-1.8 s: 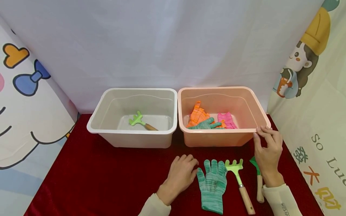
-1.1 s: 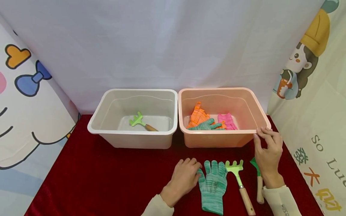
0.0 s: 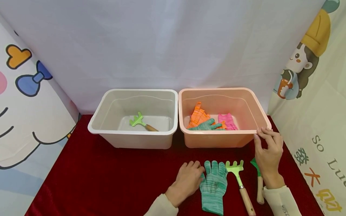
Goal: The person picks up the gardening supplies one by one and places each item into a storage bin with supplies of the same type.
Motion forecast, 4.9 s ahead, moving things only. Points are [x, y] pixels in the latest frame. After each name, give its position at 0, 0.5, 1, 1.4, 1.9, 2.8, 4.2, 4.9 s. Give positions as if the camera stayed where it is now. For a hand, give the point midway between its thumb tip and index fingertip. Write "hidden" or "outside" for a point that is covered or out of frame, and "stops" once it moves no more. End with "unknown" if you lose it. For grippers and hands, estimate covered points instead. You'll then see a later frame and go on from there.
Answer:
teal striped gardening glove: [213, 187] [213, 187] [213, 187] [213, 186] [213, 186] [208, 181] [199, 163] [199, 156]
left hand: [199, 171] [198, 171] [198, 171] [198, 171] [197, 170] [195, 163] [193, 150] [194, 142]

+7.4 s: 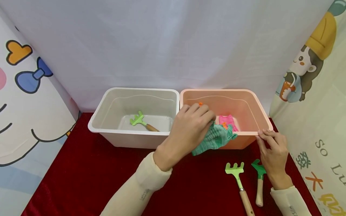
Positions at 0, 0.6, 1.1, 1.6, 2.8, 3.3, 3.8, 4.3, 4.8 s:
teal striped gardening glove: [215, 137] [219, 130] [224, 124] [230, 118] [229, 115] [231, 118] [223, 127] stops
left hand: [208, 119] [211, 110] [216, 104] [223, 97] [227, 96] [228, 100] [225, 105] [210, 108] [196, 113]

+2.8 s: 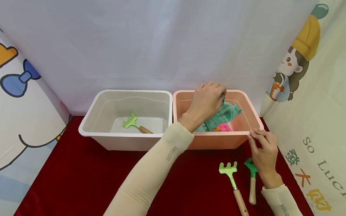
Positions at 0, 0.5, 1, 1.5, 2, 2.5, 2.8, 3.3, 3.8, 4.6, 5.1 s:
teal striped gardening glove: [221, 115] [223, 118] [215, 127] stops
left hand: [218, 96] [220, 100] [217, 105] [203, 108] [189, 114] unknown

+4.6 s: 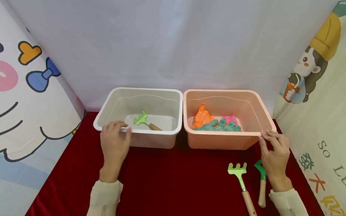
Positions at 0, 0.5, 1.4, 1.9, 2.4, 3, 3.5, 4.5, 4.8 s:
left hand: [129, 126] [118, 129] unknown

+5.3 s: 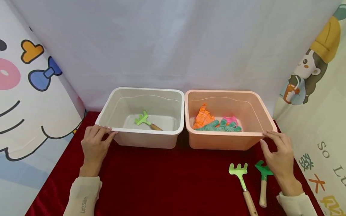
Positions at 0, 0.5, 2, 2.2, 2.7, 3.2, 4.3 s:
right hand: [255, 136] [255, 139] [231, 168] [232, 169] [236, 175] [240, 188] [239, 194]

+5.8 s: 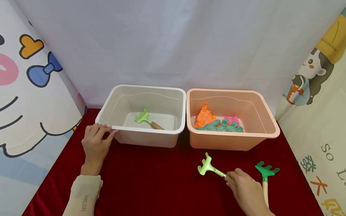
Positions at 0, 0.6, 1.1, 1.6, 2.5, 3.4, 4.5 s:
light green hand rake with wooden handle: [224, 176] [217, 172] [218, 165] [216, 161] [211, 150] [206, 145] [193, 134]
right hand: [220, 177] [214, 172] [214, 165] [212, 162] [208, 152] [204, 148] [192, 138]

